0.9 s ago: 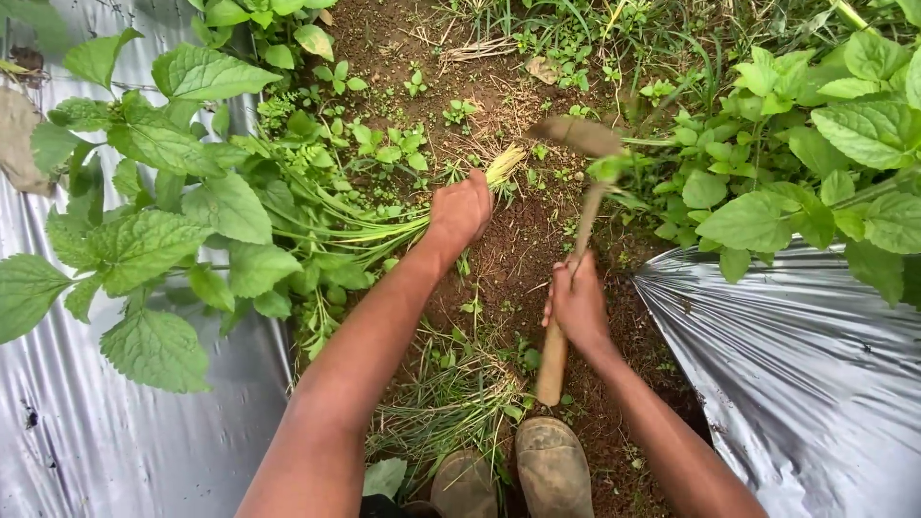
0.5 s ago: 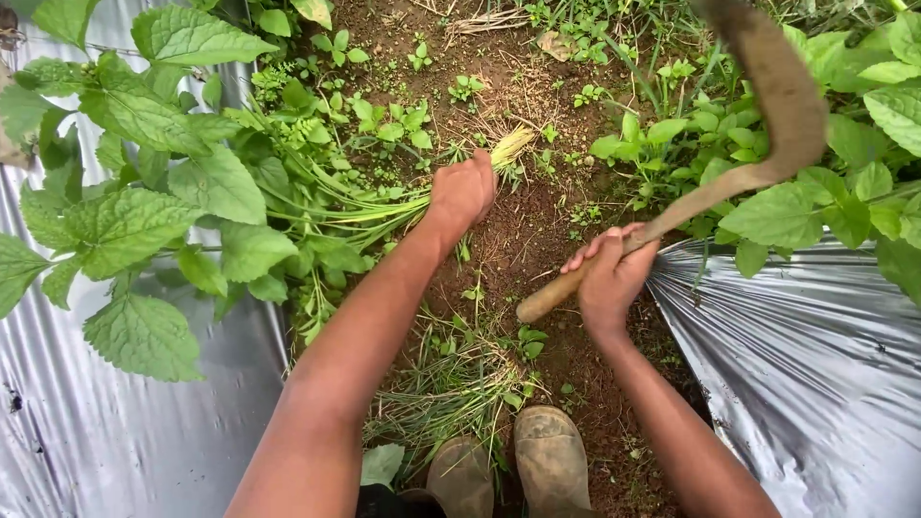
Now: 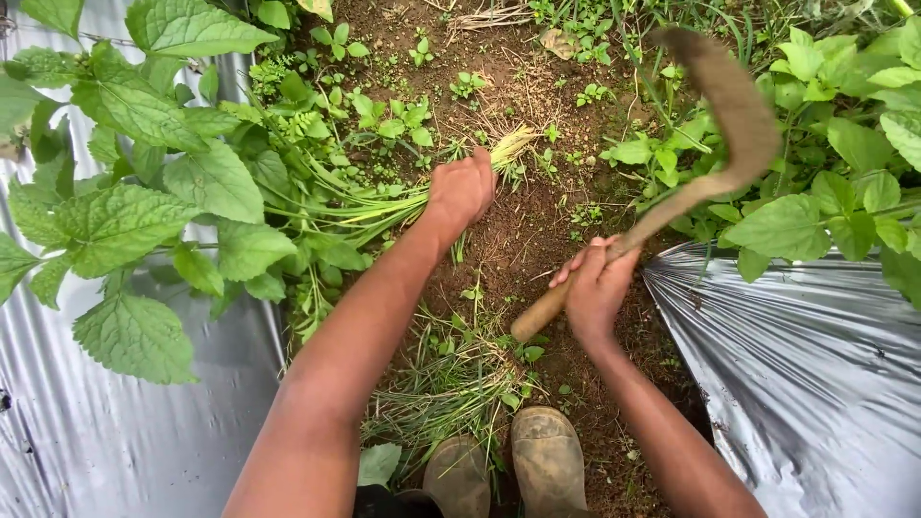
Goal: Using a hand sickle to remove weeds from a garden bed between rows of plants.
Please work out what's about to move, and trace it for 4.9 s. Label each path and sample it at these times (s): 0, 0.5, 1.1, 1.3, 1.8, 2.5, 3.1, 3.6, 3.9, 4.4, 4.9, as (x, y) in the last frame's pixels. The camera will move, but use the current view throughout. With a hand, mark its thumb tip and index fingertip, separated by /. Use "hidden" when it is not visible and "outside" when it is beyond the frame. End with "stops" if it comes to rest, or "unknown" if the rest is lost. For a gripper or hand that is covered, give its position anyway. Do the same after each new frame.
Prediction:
wooden-handled sickle: (659, 217) (613, 218) (653, 198) (643, 195) (682, 188) (590, 227) (629, 203) (628, 200) (587, 229) (582, 242) (632, 184)
long grass clump with pale stem bases: (406, 206) (404, 207) (404, 217) (415, 219) (417, 215) (421, 222) (415, 221) (409, 227) (396, 218) (374, 230) (376, 242)
left hand: (477, 163)/(478, 179) (464, 174)/(456, 169) (470, 181)/(471, 167) (474, 179)/(474, 164) (480, 180)/(472, 169) (482, 187)/(490, 195) (485, 187)/(493, 199) (484, 192)/(492, 207) (481, 173)/(481, 192) (462, 171)/(462, 191) (437, 199)/(439, 216)
right hand: (588, 244)/(588, 239) (591, 252)/(589, 253) (609, 222)/(609, 219) (621, 227)/(618, 229) (647, 212)/(643, 215) (580, 253)/(575, 251) (606, 232)/(600, 226) (608, 219)/(603, 220) (581, 241)/(576, 241) (571, 263)/(567, 255) (599, 203)/(599, 202)

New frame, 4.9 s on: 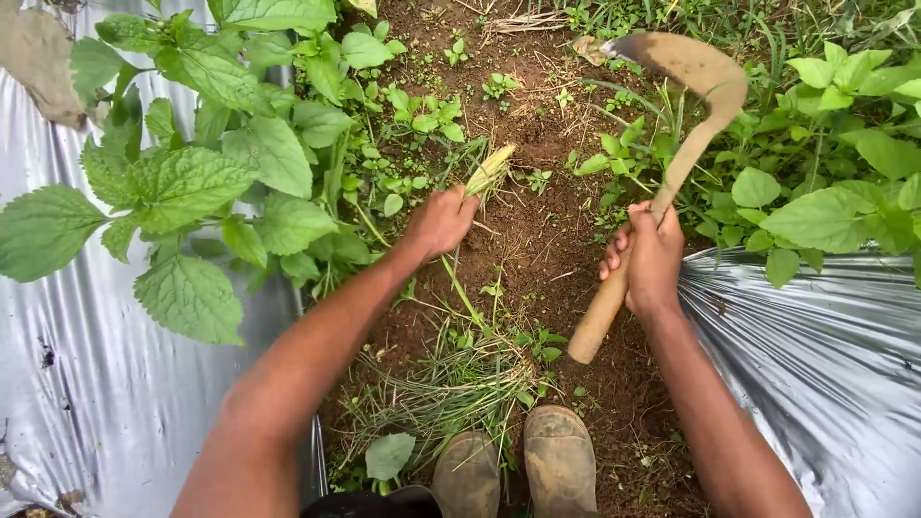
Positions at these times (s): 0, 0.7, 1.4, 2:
wooden-handled sickle: (666, 194) (584, 302) (649, 250) (657, 298)
long grass clump with pale stem bases: (403, 237) (460, 357) (490, 348) (490, 348)
left hand: (468, 198)/(468, 216) (499, 374)/(511, 339) (557, 209)/(538, 174) (529, 215)/(521, 235)
right hand: (631, 210)/(631, 210) (589, 324)/(586, 320) (634, 270)/(639, 261) (643, 321)/(650, 313)

